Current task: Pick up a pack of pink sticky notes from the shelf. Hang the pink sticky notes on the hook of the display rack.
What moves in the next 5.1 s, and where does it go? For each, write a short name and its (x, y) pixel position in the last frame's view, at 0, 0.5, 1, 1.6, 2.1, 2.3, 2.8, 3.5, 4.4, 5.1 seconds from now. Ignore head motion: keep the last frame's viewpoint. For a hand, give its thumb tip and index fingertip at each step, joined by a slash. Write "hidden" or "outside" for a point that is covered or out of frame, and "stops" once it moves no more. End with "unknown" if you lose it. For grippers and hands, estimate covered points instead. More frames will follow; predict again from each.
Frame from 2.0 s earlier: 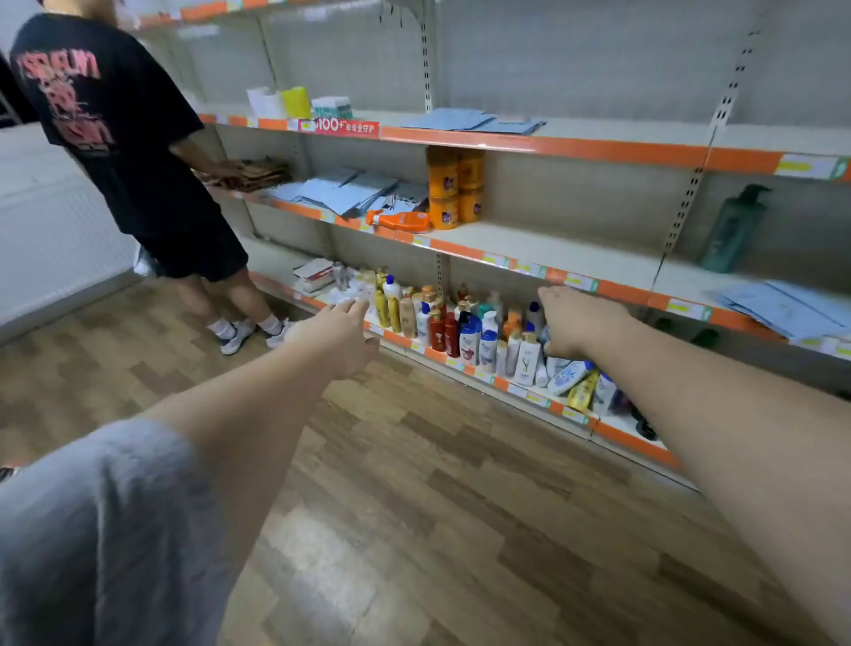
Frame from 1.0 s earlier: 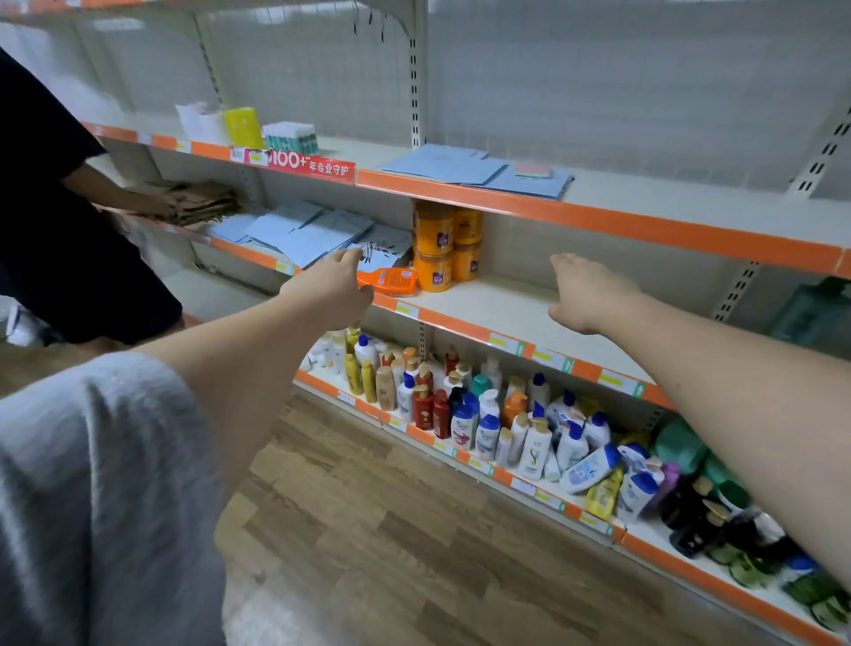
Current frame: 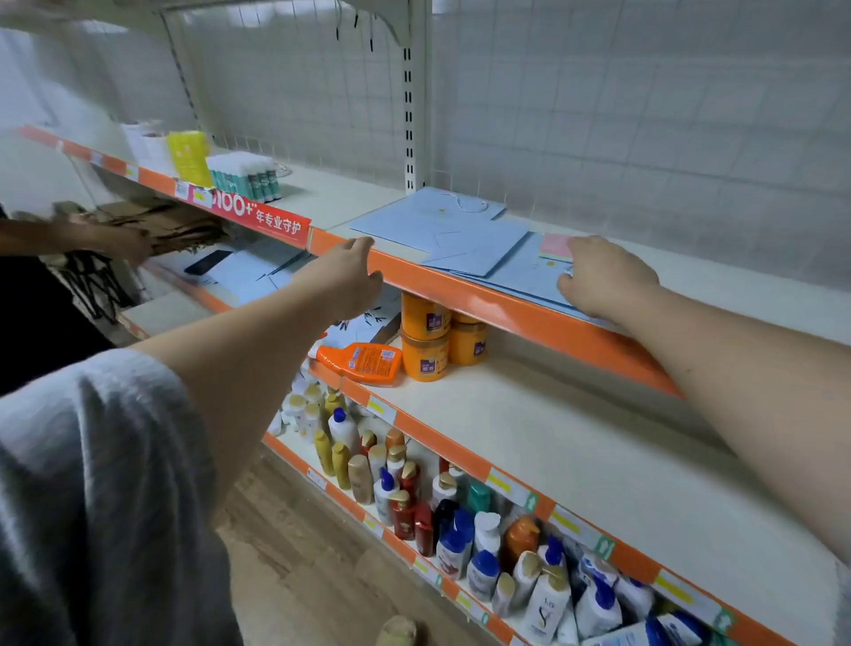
pink sticky note pack: (557, 246) (557, 246) (564, 249) (544, 210) (418, 222) (318, 268) (19, 410) outside hidden hidden
left hand: (377, 264)/(369, 227) (423, 194)/(421, 174) (465, 207)/(464, 191) (447, 207)/(438, 190) (324, 242)/(300, 222) (222, 289)/(191, 272) outside unknown
right hand: (568, 269)/(572, 243) (569, 218)/(587, 218) (559, 247)/(577, 241) (553, 193)/(550, 190) (415, 195)/(420, 204) (310, 240)/(314, 250) outside/(6, 389) outside unknown

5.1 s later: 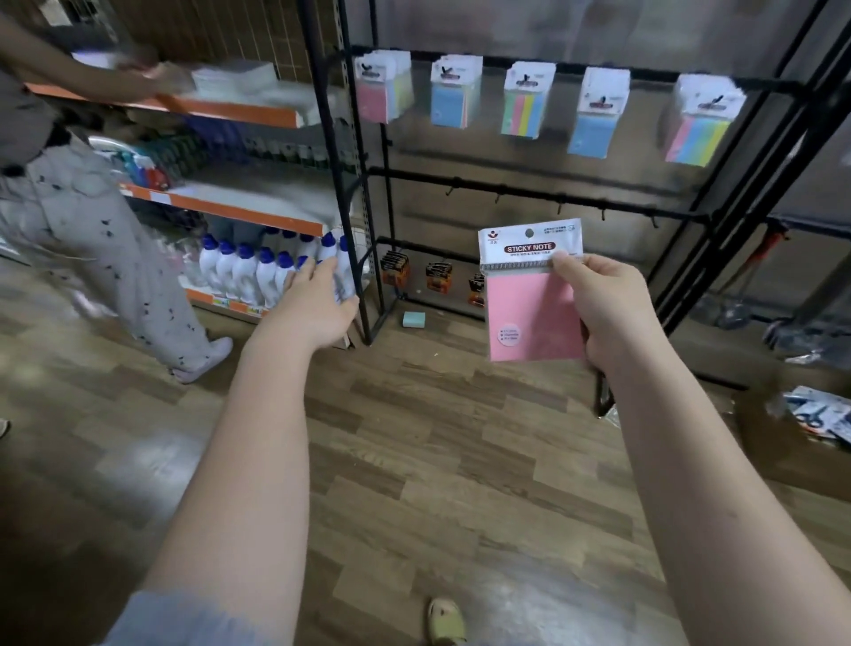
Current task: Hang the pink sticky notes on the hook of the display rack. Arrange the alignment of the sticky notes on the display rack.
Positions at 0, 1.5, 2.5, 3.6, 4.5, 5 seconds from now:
pink sticky note pack: (535, 292) (435, 73) outside outside outside outside
left hand: (353, 292)/(331, 248) (334, 73)/(325, 48) (345, 56)/(344, 38) (345, 67)/(349, 55) (356, 71)/(357, 55) (360, 79)/(364, 74)
right hand: (549, 252)/(546, 275) (449, 50)/(445, 60) outside outside outside outside

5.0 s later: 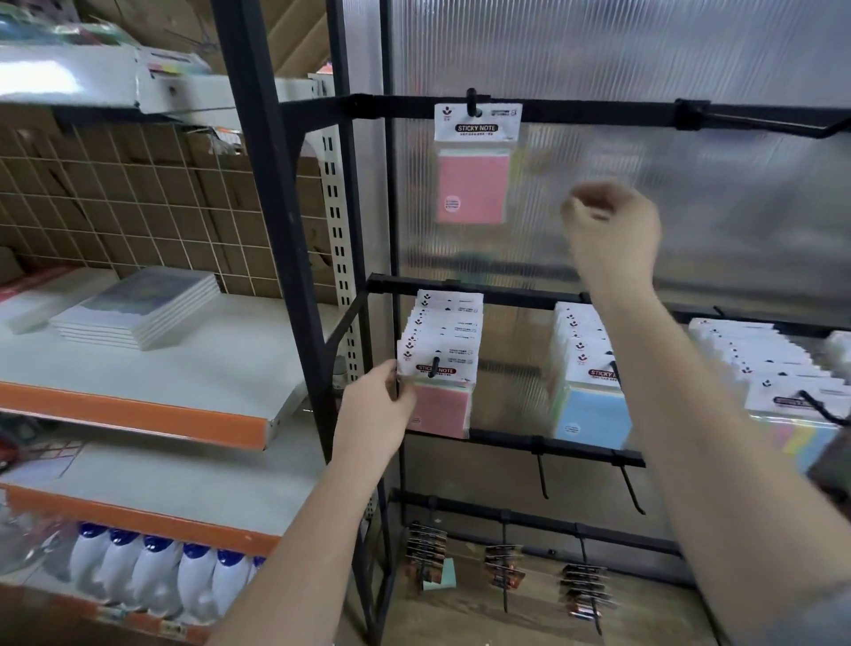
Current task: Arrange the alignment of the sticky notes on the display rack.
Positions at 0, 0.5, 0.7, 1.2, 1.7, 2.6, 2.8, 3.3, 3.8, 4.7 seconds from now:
pink sticky note pack: (439, 396) (444, 398) (445, 403) (447, 421) (477, 358) (526, 330) (527, 327) (537, 296) (519, 268) (485, 172)
blue sticky note pack: (594, 404) (594, 404) (594, 404) (599, 411) (637, 436) (822, 213) (805, 212) (690, 177) (671, 172) (678, 169)
left hand: (413, 377)/(414, 359) (420, 383)/(399, 359) (425, 378)/(421, 389) (415, 377)/(411, 408) (439, 297)/(436, 334) (483, 269)/(480, 309) (484, 266)/(481, 302) (499, 233)/(494, 269) (474, 208)/(479, 250) (443, 94)/(445, 124)
right hand: (570, 202)/(561, 191) (665, 367)/(661, 349) (654, 389)/(657, 370) (631, 389)/(628, 401) (658, 396)/(664, 422) outside outside (723, 118)/(740, 135) (705, 117)/(722, 128) (616, 354)/(612, 348)

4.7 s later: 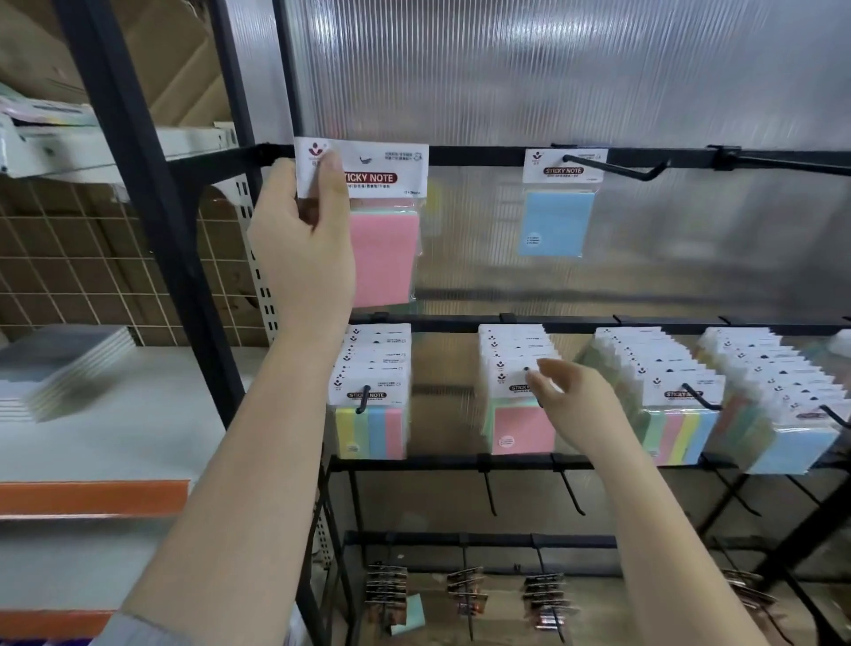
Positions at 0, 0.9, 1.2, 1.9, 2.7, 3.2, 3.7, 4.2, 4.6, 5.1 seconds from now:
pink sticky note pack: (375, 222) (376, 227) (380, 215) (396, 203) (383, 205) stops
pink sticky note pack: (523, 412) (523, 412) (523, 412) (523, 412) (523, 412) (522, 416) (534, 435) (536, 411) (512, 381) (427, 300)
yellow-green-blue-pink striped sticky note pack: (367, 420) (367, 420) (367, 420) (367, 420) (367, 420) (367, 420) (374, 421) (383, 423) (360, 452) (302, 434)
left hand: (329, 154)/(336, 179) (334, 156)/(340, 194) (348, 160)/(347, 188) (369, 156)/(339, 162) (361, 303)/(364, 316) (336, 369)/(335, 361) (337, 388)/(329, 386) (354, 406)/(360, 412) (320, 402)/(337, 432) (238, 383)/(267, 413)
right hand: (529, 370)/(528, 364) (523, 379)/(539, 350) (522, 379)/(540, 354) (528, 371)/(551, 348) (555, 365)/(560, 368) (553, 395)/(565, 388) (566, 394)/(562, 429) (590, 352)/(584, 403) (542, 323)/(553, 381) (429, 237)/(432, 270)

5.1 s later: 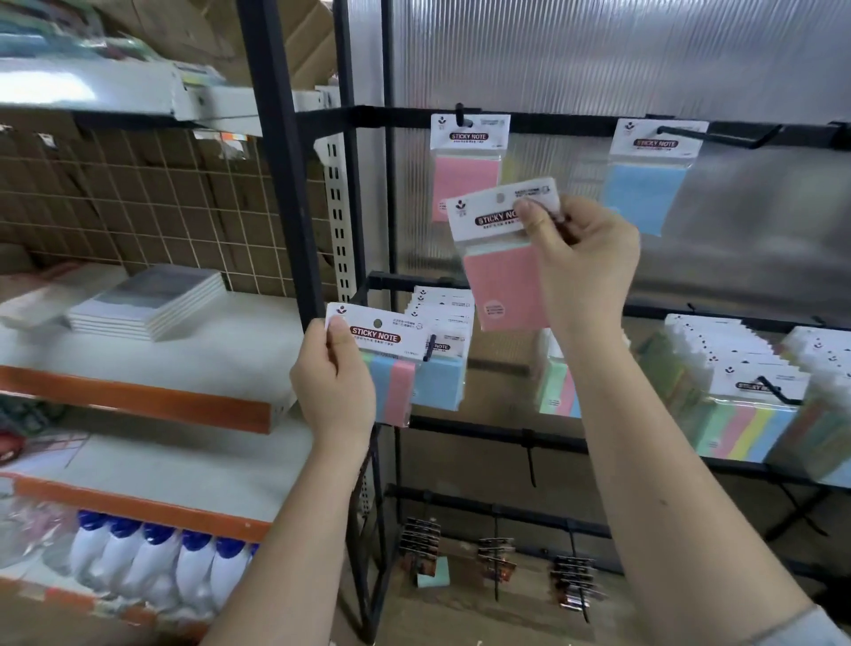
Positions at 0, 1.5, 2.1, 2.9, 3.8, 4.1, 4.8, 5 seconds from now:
pink sticky note pack: (507, 257) (470, 173) stops
yellow-green-blue-pink striped sticky note pack: (382, 365) (345, 320) (332, 314) (732, 360) outside outside outside outside
green-pink-yellow-blue striped sticky note pack: (745, 416) (745, 416) (745, 416) (745, 416) (745, 416) (746, 426) (794, 435) (806, 449)
left hand: (331, 315)/(353, 343) (310, 275)/(327, 306) (324, 270)/(337, 300) (568, 281)/(576, 334) (791, 255)/(775, 310) (837, 250)/(830, 305) outside outside
right hand: (518, 194)/(516, 227) (481, 125)/(503, 146) (515, 157)/(507, 157) (750, 309)/(734, 333) (807, 404)/(794, 396) (784, 400)/(780, 421) (808, 397)/(834, 422) (822, 392)/(831, 420)

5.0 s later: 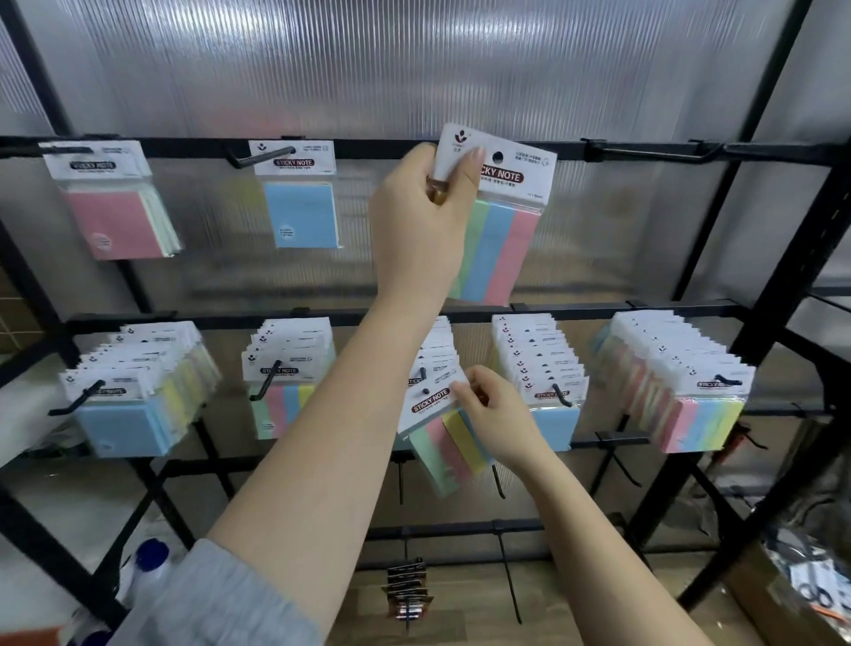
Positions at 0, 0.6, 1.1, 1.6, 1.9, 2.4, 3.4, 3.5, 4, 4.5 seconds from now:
yellow-green-blue-pink striped sticky note pack: (492, 217) (477, 213) (475, 194) (473, 187) (466, 187) (424, 188) (424, 188) (424, 188) hidden hidden
green-pink-yellow-blue striped sticky note pack: (444, 432) (497, 416) (565, 377) (570, 363) (564, 363) (541, 345) (491, 218) (488, 219) (457, 203) (453, 195)
left hand: (474, 146)/(462, 189) (461, 153)/(453, 188) (454, 149)/(440, 176) (440, 148)/(433, 168) (442, 148)/(429, 174) (398, 187)/(397, 196) (331, 360)/(339, 368) (327, 356)/(334, 367) (316, 347)/(324, 361) (289, 346)/(298, 358)
right hand: (454, 377)/(463, 401) (489, 357)/(505, 387) (578, 322)/(583, 343) (586, 307)/(585, 325) (587, 309)/(584, 327) (575, 291)/(563, 302) (511, 152)/(518, 175) (509, 155)/(515, 179) (476, 146)/(478, 166) (464, 151)/(478, 154)

